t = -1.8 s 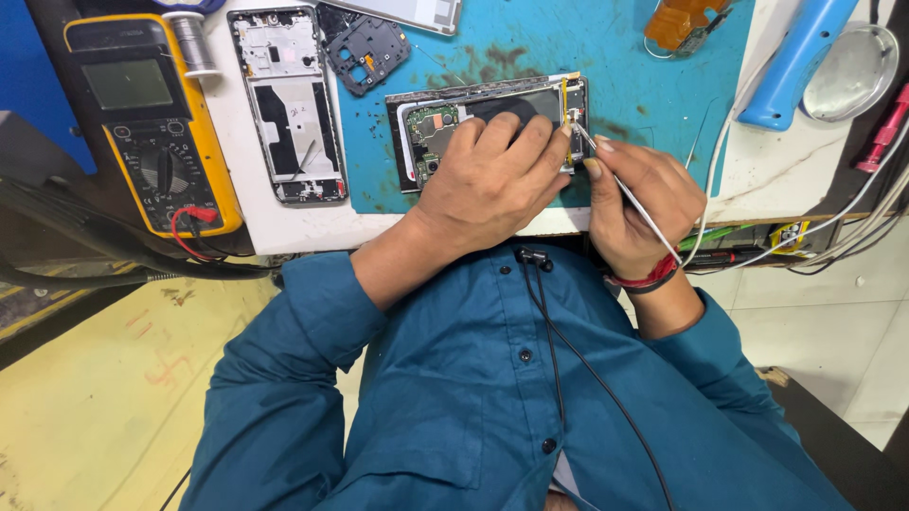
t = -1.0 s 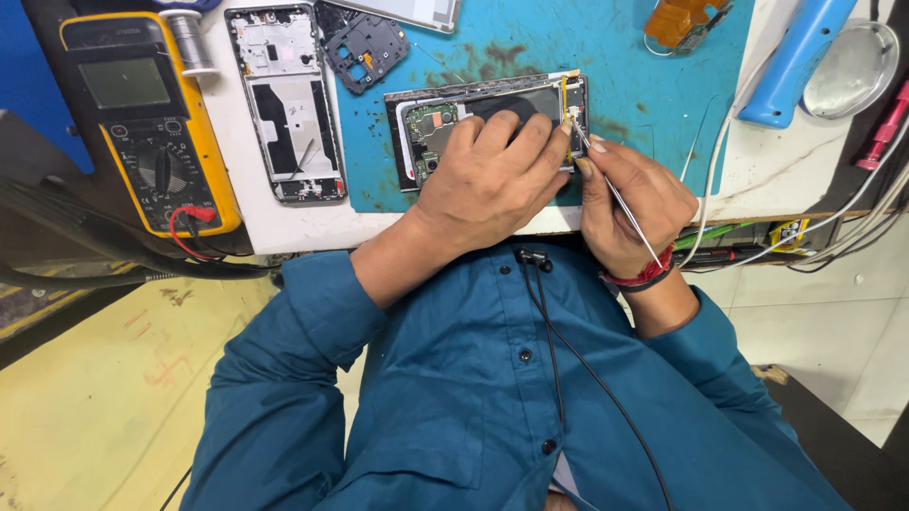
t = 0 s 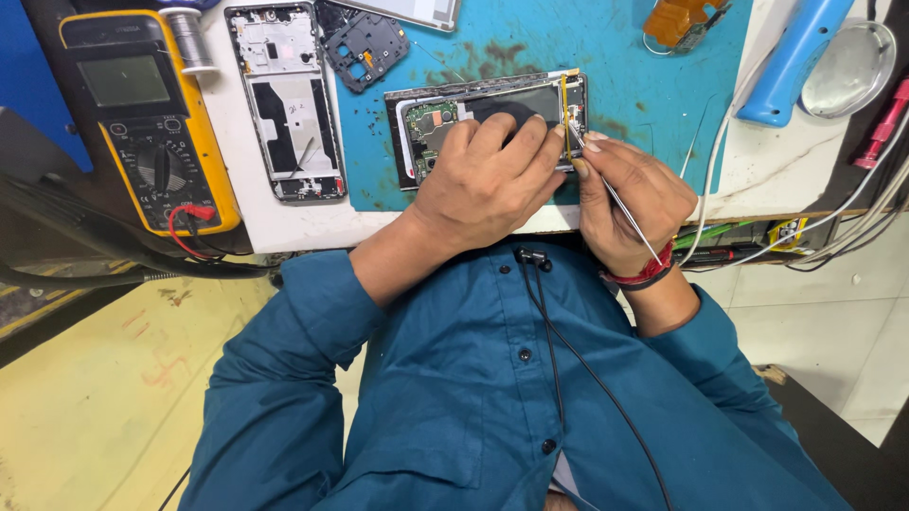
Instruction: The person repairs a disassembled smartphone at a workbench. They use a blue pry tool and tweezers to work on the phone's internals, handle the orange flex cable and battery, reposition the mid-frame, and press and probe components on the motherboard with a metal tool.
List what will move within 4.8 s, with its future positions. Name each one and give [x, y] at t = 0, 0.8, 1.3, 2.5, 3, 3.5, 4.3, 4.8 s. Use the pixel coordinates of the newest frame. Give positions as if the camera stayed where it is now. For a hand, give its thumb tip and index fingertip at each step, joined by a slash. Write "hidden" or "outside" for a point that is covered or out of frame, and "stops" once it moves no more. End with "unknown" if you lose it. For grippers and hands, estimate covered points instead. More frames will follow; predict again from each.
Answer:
metal tweezers: [616, 199] [686, 200] [648, 101] [628, 145] stops
orange flex cable with small board and white wire: [682, 18] [682, 18] [682, 18] [690, 63] [631, 90] [614, 87] [563, 127] [536, 149]
left hand: [562, 175]/[557, 126] [521, 215]/[503, 210] [460, 187]/[412, 115] [646, 126]/[676, 22] [606, 55]/[632, 15] [590, 74]/[616, 38] [580, 95]/[597, 57] [491, 151]/[475, 75]
right hand: [579, 154]/[589, 146] [667, 156]/[651, 146] [659, 102]/[672, 79] [715, 67]/[716, 72] [653, 101]/[677, 93] [620, 81]/[644, 45] [594, 109]/[608, 12] [533, 120]/[520, 105]

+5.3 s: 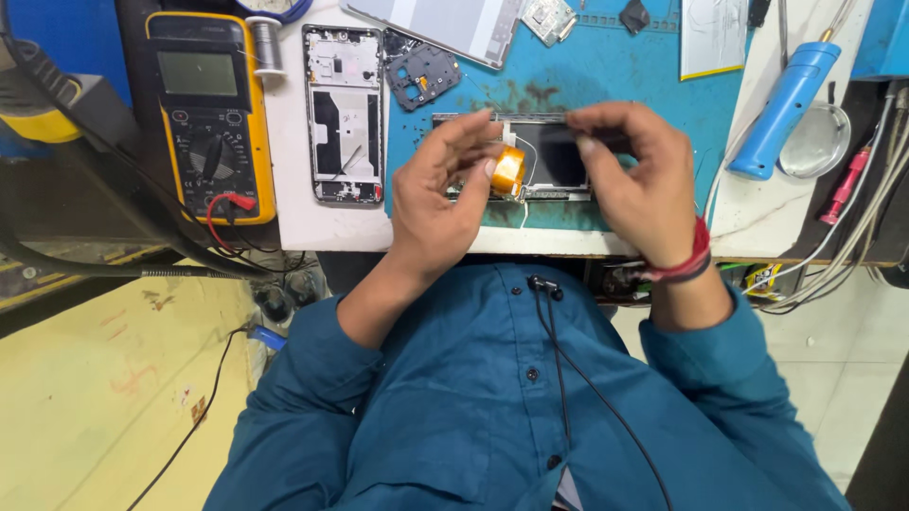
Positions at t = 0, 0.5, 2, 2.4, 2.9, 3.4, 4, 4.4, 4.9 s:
orange flex cable with small board and white wire: [507, 170] [513, 175] [548, 141] [546, 139] [563, 126] [546, 138] [552, 146] [549, 151] [552, 155]
left hand: [492, 165]/[485, 114] [508, 182]/[511, 155] [528, 139]/[519, 128] [540, 132]/[521, 119] [529, 129]/[540, 103] [493, 138]/[480, 105] [516, 200]/[511, 178] [519, 202]/[513, 165] [520, 203]/[513, 165]
right hand: [583, 140]/[578, 119] [570, 186]/[582, 157] [620, 76]/[631, 50] [588, 128]/[643, 79] [545, 135]/[543, 104] [522, 147]/[532, 139] [529, 141]/[559, 122] [529, 144]/[550, 127] [531, 146]/[551, 130]

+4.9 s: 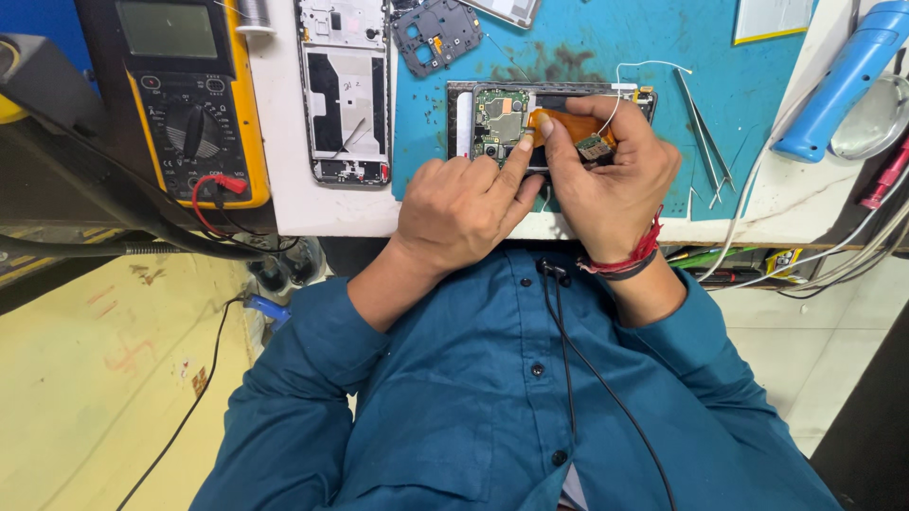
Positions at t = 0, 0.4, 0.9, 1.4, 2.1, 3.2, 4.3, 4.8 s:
left hand: [534, 182]/[529, 140] [536, 181]/[526, 142] [542, 182]/[529, 138] [529, 174]/[521, 130] [531, 187]/[516, 120] [533, 183]/[522, 111] [525, 182]/[528, 122] [529, 181]/[531, 122]

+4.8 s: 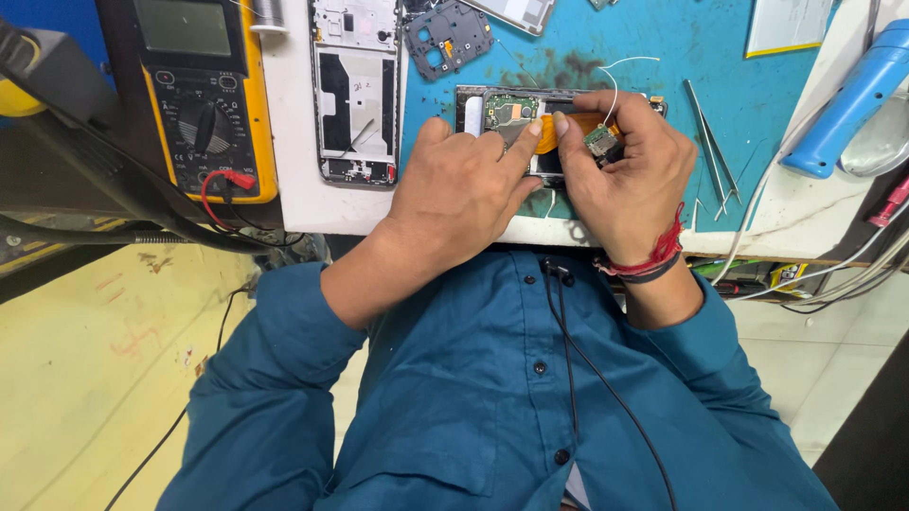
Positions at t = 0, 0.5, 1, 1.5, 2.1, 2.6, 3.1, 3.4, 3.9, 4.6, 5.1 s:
orange flex cable with small board and white wire: [575, 126] [572, 123] [569, 125] [568, 125] [574, 129] [572, 129] [576, 127] [572, 128] [572, 130] [554, 138] [552, 140]
left hand: [534, 185]/[538, 127] [536, 179]/[537, 119] [524, 177]/[527, 100] [529, 178]/[533, 117] [536, 183]/[541, 126] [536, 181]/[535, 124] [523, 180]/[534, 110] [523, 183]/[536, 109] [528, 188]/[524, 150] [537, 185]/[513, 126] [537, 183]/[516, 124]
right hand: [565, 114]/[583, 97] [565, 114]/[585, 92] [575, 124]/[614, 86] [582, 120]/[614, 81] [611, 116]/[623, 95] [605, 123]/[625, 99] [592, 130]/[631, 91] [592, 129]/[634, 86] [545, 116]/[601, 39] [543, 118]/[605, 34] [532, 119]/[602, 25]

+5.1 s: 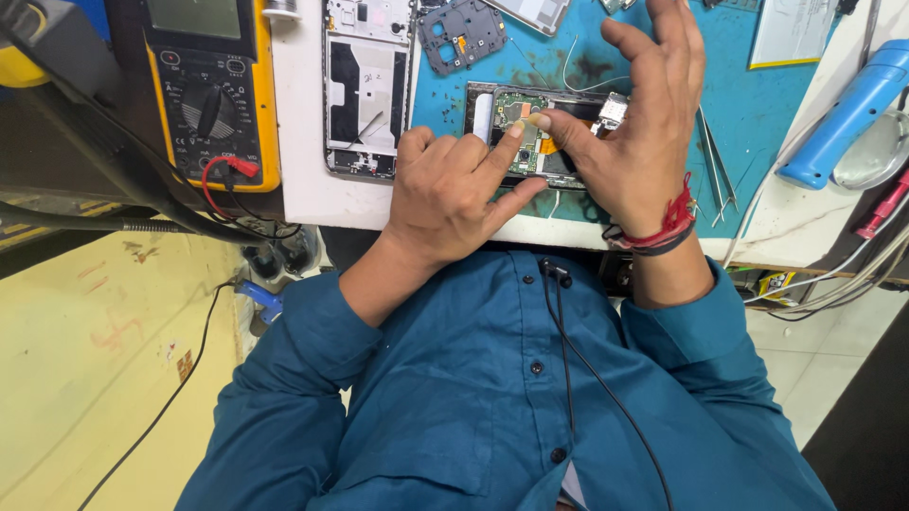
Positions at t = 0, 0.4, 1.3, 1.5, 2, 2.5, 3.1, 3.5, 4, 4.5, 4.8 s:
orange flex cable with small board and white wire: [555, 142] [553, 142] [563, 124] [549, 139] [566, 131] [551, 126] [553, 133] stops
left hand: [538, 184]/[520, 124] [538, 184]/[518, 123] [534, 182]/[516, 123] [535, 182]/[517, 123] [536, 181]/[522, 123] [532, 181]/[522, 123] [523, 182]/[503, 125] [581, 194]/[605, 105] [585, 187]/[651, 63] [586, 186]/[630, 102] [594, 187]/[627, 117]
right hand: [536, 121]/[610, 30] [532, 120]/[599, 29] [535, 117]/[579, 37] [552, 112]/[582, 48] [562, 193]/[555, 154] [553, 178]/[547, 139] [585, 182]/[599, 155] [610, 157]/[649, 130] [613, 136]/[667, 106] [626, 118]/[672, 99] [636, 108]/[683, 103]

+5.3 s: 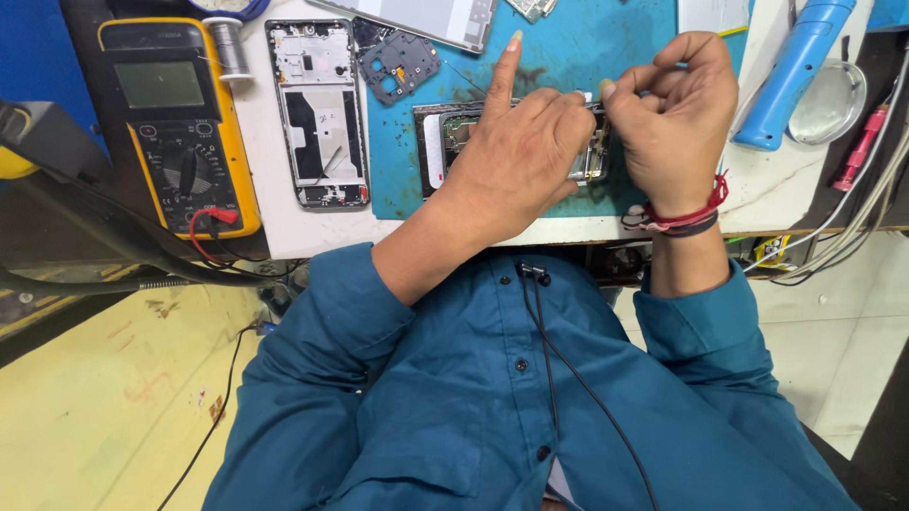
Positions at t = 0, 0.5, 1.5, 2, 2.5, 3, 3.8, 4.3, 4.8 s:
orange flex cable with small board and white wire: [504, 139] [504, 139] [504, 139] [504, 139] [510, 142] [532, 140] [524, 140] [540, 147] [541, 146]
yellow rubber band: [604, 121] [610, 125] [714, 93] [718, 55] stops
left hand: [571, 179]/[579, 125] [573, 181]/[579, 127] [567, 183]/[577, 94] [467, 178]/[448, 159] [473, 178]/[466, 160] [490, 171]/[476, 157] [501, 101]/[499, 75] [524, 145]/[526, 126] [544, 128]/[536, 71]
right hand: [609, 86]/[659, 66] [622, 85]/[672, 65] [726, 93]/[751, 97] [622, 137]/[633, 128] [519, 151]/[513, 106] [564, 140]/[597, 85] [569, 154]/[561, 106] [543, 170]/[554, 116] [541, 183]/[573, 147]

